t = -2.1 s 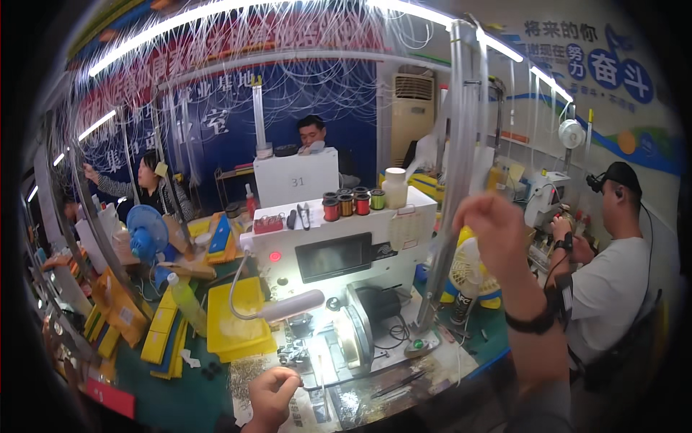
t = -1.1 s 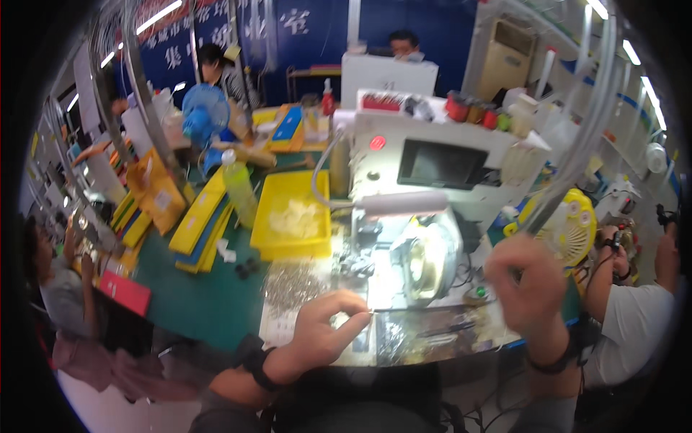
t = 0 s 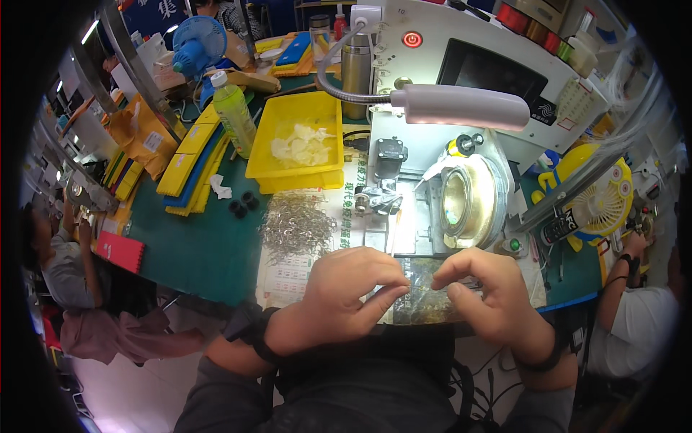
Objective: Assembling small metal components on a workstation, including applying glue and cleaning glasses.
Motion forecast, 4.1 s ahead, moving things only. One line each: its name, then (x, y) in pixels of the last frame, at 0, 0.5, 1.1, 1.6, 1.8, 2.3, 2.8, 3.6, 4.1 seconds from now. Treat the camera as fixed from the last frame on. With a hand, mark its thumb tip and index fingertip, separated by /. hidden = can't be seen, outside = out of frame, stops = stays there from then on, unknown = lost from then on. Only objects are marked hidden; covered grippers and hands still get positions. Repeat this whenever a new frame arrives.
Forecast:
clear fishing line strand: (419, 286) (429, 285) (527, 311) (562, 318) (572, 320) (518, 317) (520, 312) (415, 303) (316, 283)
left hand: (402, 290)/(402, 284) (406, 290)/(411, 281) (404, 299)/(405, 281) (441, 341)/(455, 331) (483, 353)/(501, 337) (490, 330)/(523, 306) (491, 332)/(522, 307) (317, 303)/(318, 293) (288, 285)/(286, 280)
right hand: (448, 291)/(441, 277) (438, 282)/(442, 289) (566, 286)/(560, 293) (631, 341)/(624, 345) (575, 324)/(572, 326) (525, 312)/(521, 311) (519, 315)/(514, 316) (458, 352)/(463, 340) (348, 304)/(346, 291)

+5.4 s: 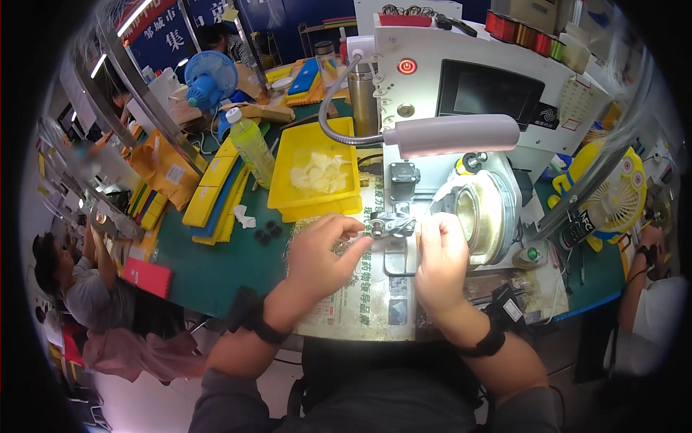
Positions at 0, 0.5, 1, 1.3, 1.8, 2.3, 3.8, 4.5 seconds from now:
left hand: (366, 241)/(361, 233) (389, 245)/(375, 244) (273, 232)/(262, 214) (286, 235)/(282, 218) (305, 240)/(305, 225) (256, 230)/(251, 218) (270, 239)/(262, 224) (273, 230)/(262, 222)
right hand: (427, 222)/(421, 226) (422, 216)/(422, 221) (463, 318)/(463, 325) (477, 306)/(474, 317) (462, 305)/(463, 315) (459, 308)/(462, 319) (455, 311)/(458, 321) (455, 313)/(459, 321)

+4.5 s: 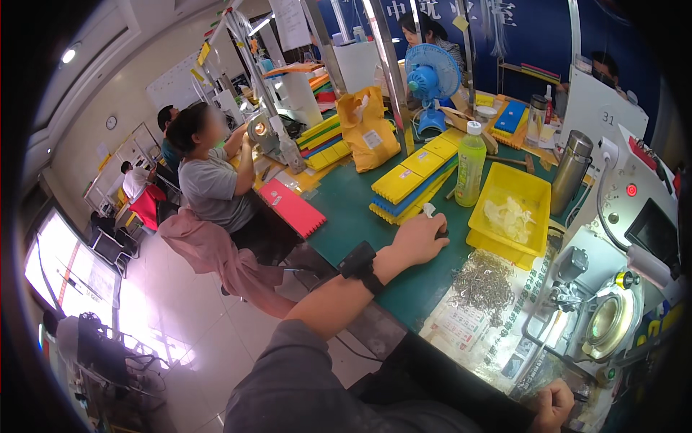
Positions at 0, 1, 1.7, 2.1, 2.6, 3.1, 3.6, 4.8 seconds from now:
clear fishing line strand: hidden hidden hidden hidden hidden hidden (490, 363) (552, 289)
left hand: (446, 241)/(441, 229) (452, 242)/(449, 226) outside outside outside outside (459, 311)/(467, 297) (528, 299)/(521, 292)
right hand: (545, 388)/(542, 396) (539, 392)/(537, 400) (557, 380)/(554, 388) (559, 381)/(556, 387) (554, 380)/(552, 385) (552, 377)/(550, 383) (492, 385)/(500, 376) (564, 291)/(562, 294)

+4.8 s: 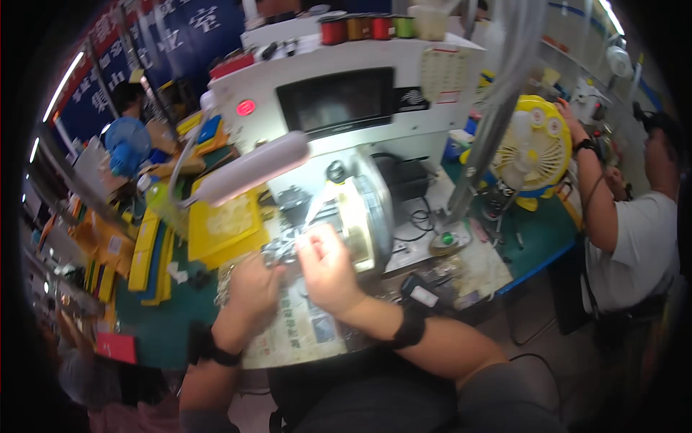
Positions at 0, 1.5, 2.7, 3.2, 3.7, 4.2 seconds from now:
clear fishing line strand: (294, 245) (369, 334) (354, 245) (283, 249) (499, 189) (481, 222)
left hand: (285, 269)/(278, 268) (357, 338)/(358, 324) (352, 254)/(350, 243) (257, 250)/(258, 260) (260, 266)/(259, 274) (263, 260)/(262, 272)
right hand: (297, 240)/(300, 243) (373, 355)/(370, 343) (367, 226)/(362, 219) (400, 202)/(405, 199) (500, 188)/(503, 191) (487, 218)/(488, 223)

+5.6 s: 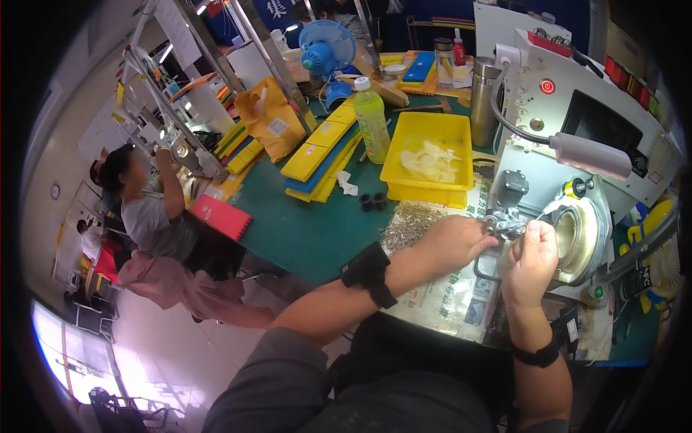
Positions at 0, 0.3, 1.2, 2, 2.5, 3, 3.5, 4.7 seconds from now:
clear fishing line strand: (521, 228) (511, 227) (507, 218) (513, 217) (516, 219) (506, 284) (511, 225) hidden
left hand: (495, 243)/(481, 245) (485, 251)/(475, 238) (481, 236)/(471, 234) (468, 197)/(470, 185) (524, 213)/(523, 217) (481, 304)/(500, 297) (504, 218)/(513, 205) (489, 281)/(503, 277)
right hand: (532, 224)/(526, 228) (529, 229)/(519, 224) (519, 220)/(513, 224) (517, 223)/(509, 217) (519, 213)/(510, 215) (507, 287)/(504, 283) (516, 227)/(514, 240) (503, 301)/(500, 284)

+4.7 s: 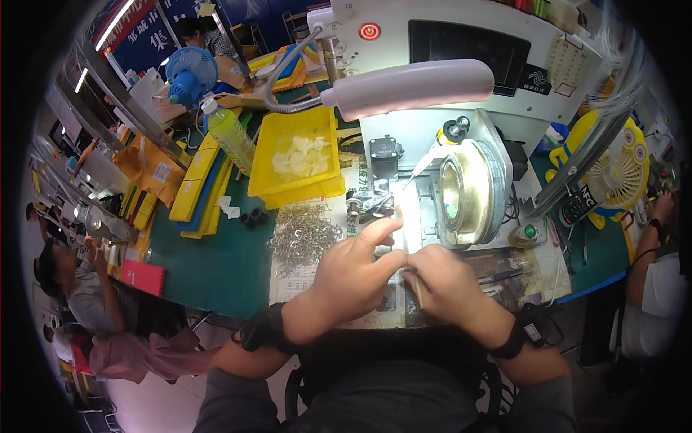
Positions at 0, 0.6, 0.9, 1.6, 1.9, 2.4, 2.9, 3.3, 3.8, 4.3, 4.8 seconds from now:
thin wooden glue stick: (407, 251) (455, 243) (423, 248) (403, 247) stops
left hand: (385, 266)/(397, 258) (373, 272)/(384, 263) unknown
right hand: (415, 278)/(403, 263) (456, 258)/(456, 249) (429, 276)/(430, 259) (502, 254)/(522, 216) (502, 253)/(519, 222) (504, 251)/(517, 225) (505, 250)/(515, 226) (501, 251)/(515, 227) (498, 249)/(514, 226) (499, 252)/(513, 229) (508, 264)/(518, 243)

